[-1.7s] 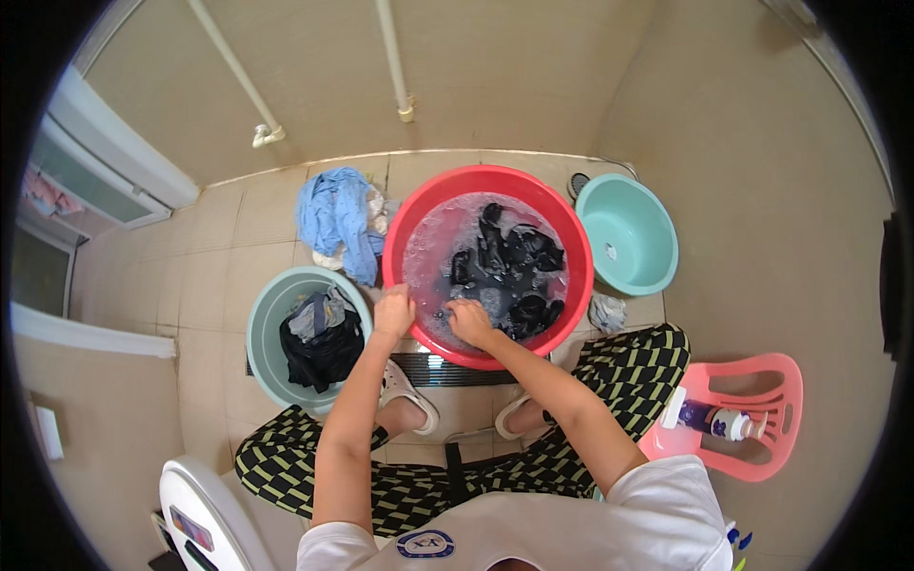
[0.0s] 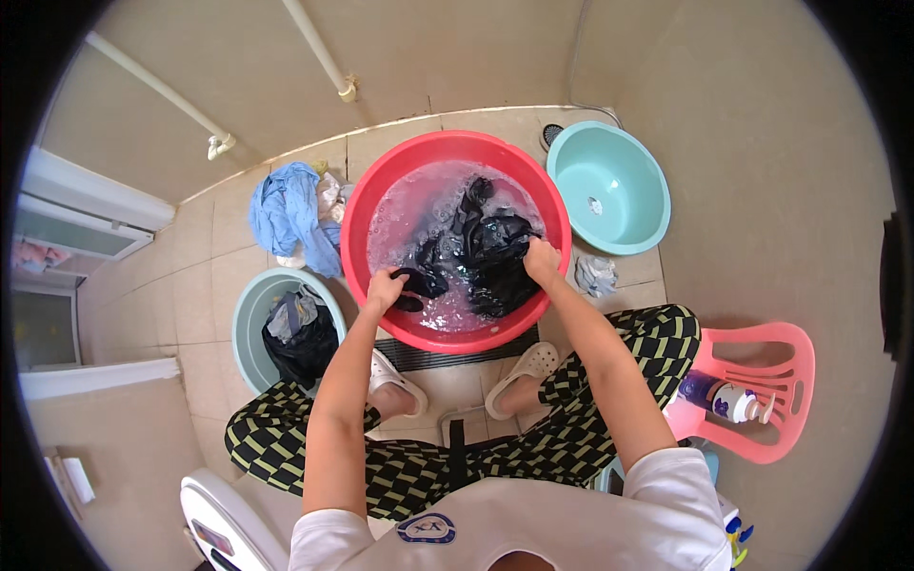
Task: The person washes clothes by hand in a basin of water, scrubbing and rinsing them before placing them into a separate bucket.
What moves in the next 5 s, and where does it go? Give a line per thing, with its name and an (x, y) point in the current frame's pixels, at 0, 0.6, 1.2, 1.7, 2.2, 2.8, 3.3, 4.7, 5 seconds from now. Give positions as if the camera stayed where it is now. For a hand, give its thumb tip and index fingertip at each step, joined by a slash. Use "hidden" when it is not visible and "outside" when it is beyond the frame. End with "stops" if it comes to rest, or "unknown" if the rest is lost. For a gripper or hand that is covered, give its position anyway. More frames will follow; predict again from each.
left hand: (405, 276)/(402, 275) (438, 274)/(430, 257) (446, 307)/(437, 289) (431, 278)/(458, 287) (430, 287)/(453, 289) (446, 312)/(421, 287) (419, 276)/(438, 274) (442, 288)/(457, 289) (437, 286)/(452, 284)
right hand: (526, 254)/(528, 242) (467, 301)/(473, 287) (472, 312)/(472, 286) (454, 290)/(463, 288) (434, 292)/(446, 298) (461, 304)/(465, 291) (428, 298)/(436, 295) (434, 294)/(442, 297) (412, 305)/(418, 305)

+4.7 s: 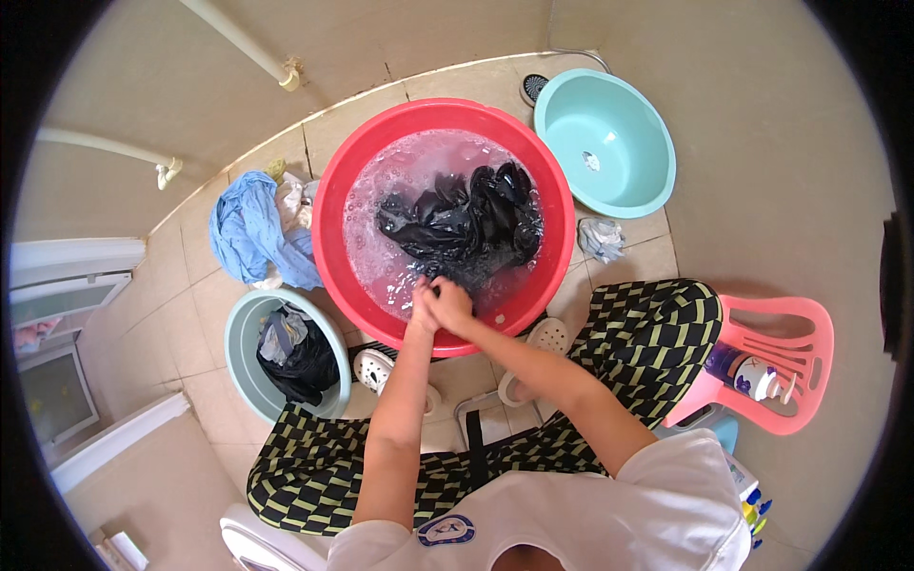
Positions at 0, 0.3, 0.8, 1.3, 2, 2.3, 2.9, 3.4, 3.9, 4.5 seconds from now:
wet black garment: (464, 224) (459, 232) (459, 234) (455, 238) (436, 245) (437, 248) (449, 257) (433, 251) (450, 258) (458, 247)
left hand: (428, 280)/(445, 278) (423, 280)/(439, 275) (428, 279)/(434, 284) (433, 283)/(411, 274) (425, 283)/(410, 282) (451, 293)/(435, 278) (437, 239)/(413, 227) (462, 253)/(457, 251) (412, 257)/(400, 229) (409, 263)/(407, 246)
right hand: (421, 292)/(430, 291) (401, 314)/(407, 311) (456, 257)/(465, 251) (484, 222)/(502, 206) (464, 321)/(471, 308) (451, 279)/(460, 257) (495, 266)/(490, 254) (458, 265)/(460, 240) (463, 223)/(462, 211) (485, 175)/(492, 167)

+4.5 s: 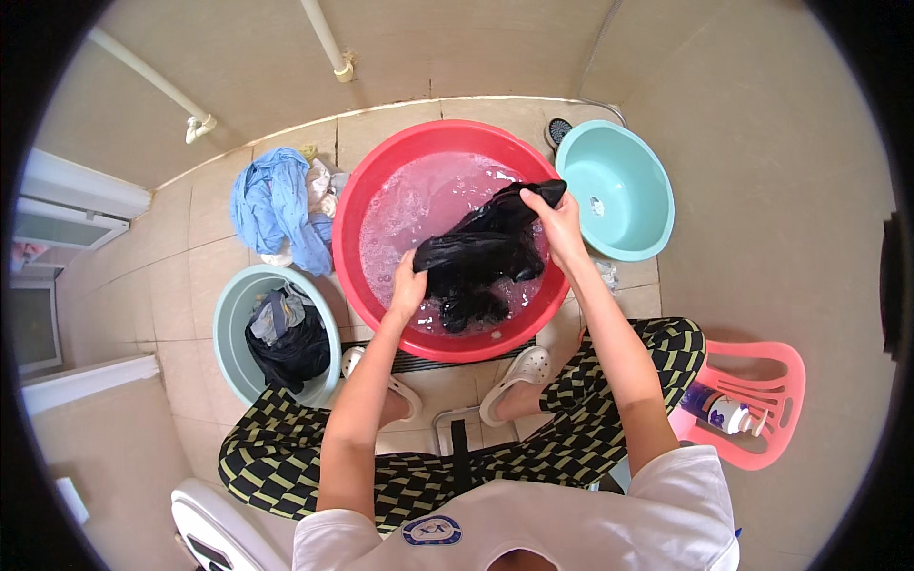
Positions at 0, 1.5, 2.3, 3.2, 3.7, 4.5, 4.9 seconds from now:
wet black garment: (478, 257) (469, 253) (462, 256) (446, 257) (459, 270) (487, 287) (463, 289)
left hand: (425, 265)/(426, 249) (412, 283)/(414, 268) (458, 298)/(447, 273) (366, 237)/(386, 231) (398, 294)/(401, 290) (464, 300)/(450, 289) (343, 248)/(355, 252)
right hand: (523, 194)/(528, 189) (485, 297)/(488, 292) (469, 270)/(476, 269) (451, 283)/(455, 279) (513, 250)/(509, 257) (525, 321)/(532, 322) (525, 306)/(529, 303)

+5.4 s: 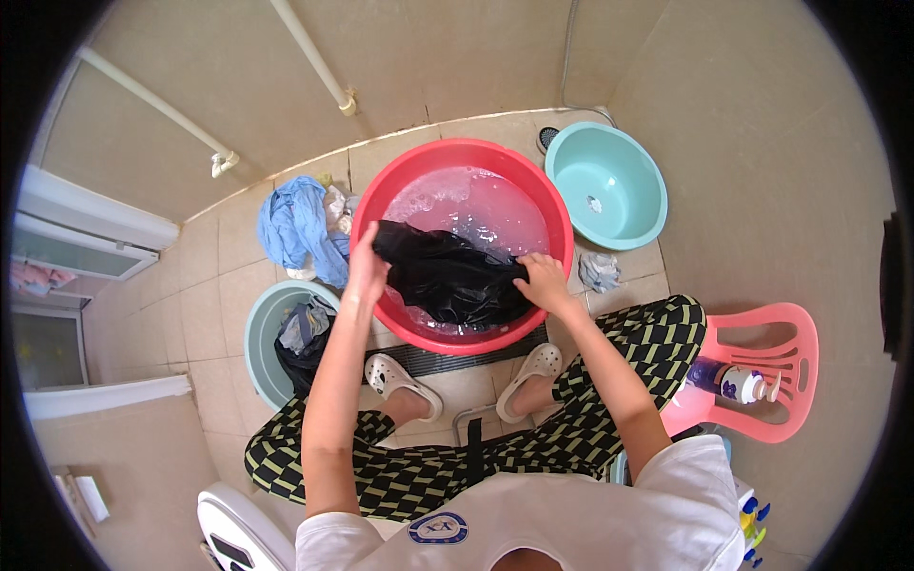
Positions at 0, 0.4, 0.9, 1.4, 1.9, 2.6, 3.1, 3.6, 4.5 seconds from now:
wet black garment: (451, 277) (474, 266) (484, 273) (485, 277) (460, 267) (455, 244) (459, 230) (465, 274) (495, 212)
left hand: (378, 224)/(397, 223) (521, 261)/(515, 254) (448, 273)/(440, 258) (451, 250)/(462, 252) (462, 200)/(470, 211) (371, 200)/(384, 208) (371, 200)/(376, 215) (480, 234)/(469, 236) (449, 272)/(447, 263)
right hand: (513, 286)/(518, 263) (462, 271)/(475, 258) (514, 251)/(495, 254) (517, 260)/(512, 255) (506, 233)/(511, 233) (535, 167)/(519, 177) (576, 123)/(564, 133) (462, 272)/(461, 239) (537, 127)/(508, 134)

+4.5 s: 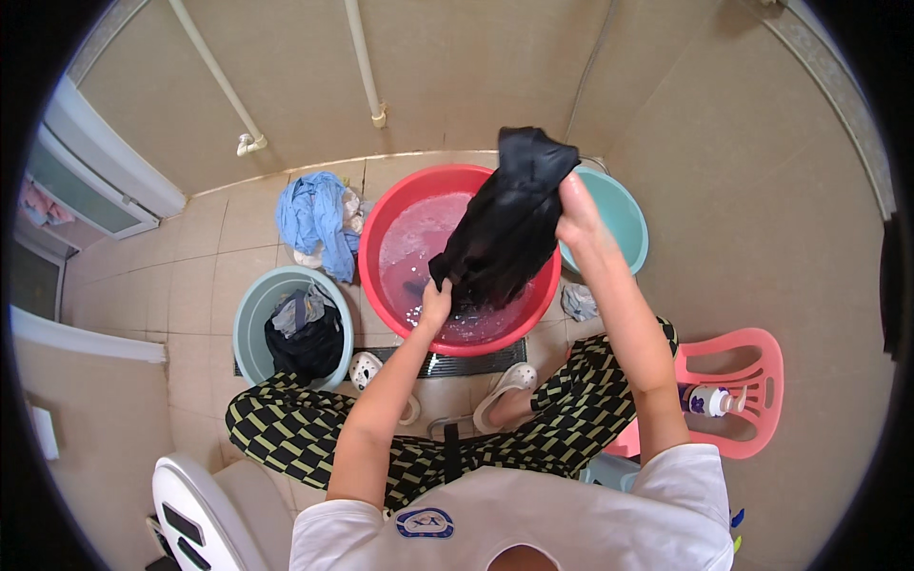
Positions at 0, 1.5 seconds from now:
wet black garment: (503, 226) (472, 284)
left hand: (450, 279)/(449, 271) (453, 287)/(435, 248)
right hand: (551, 155)/(528, 157) (481, 243)/(468, 251)

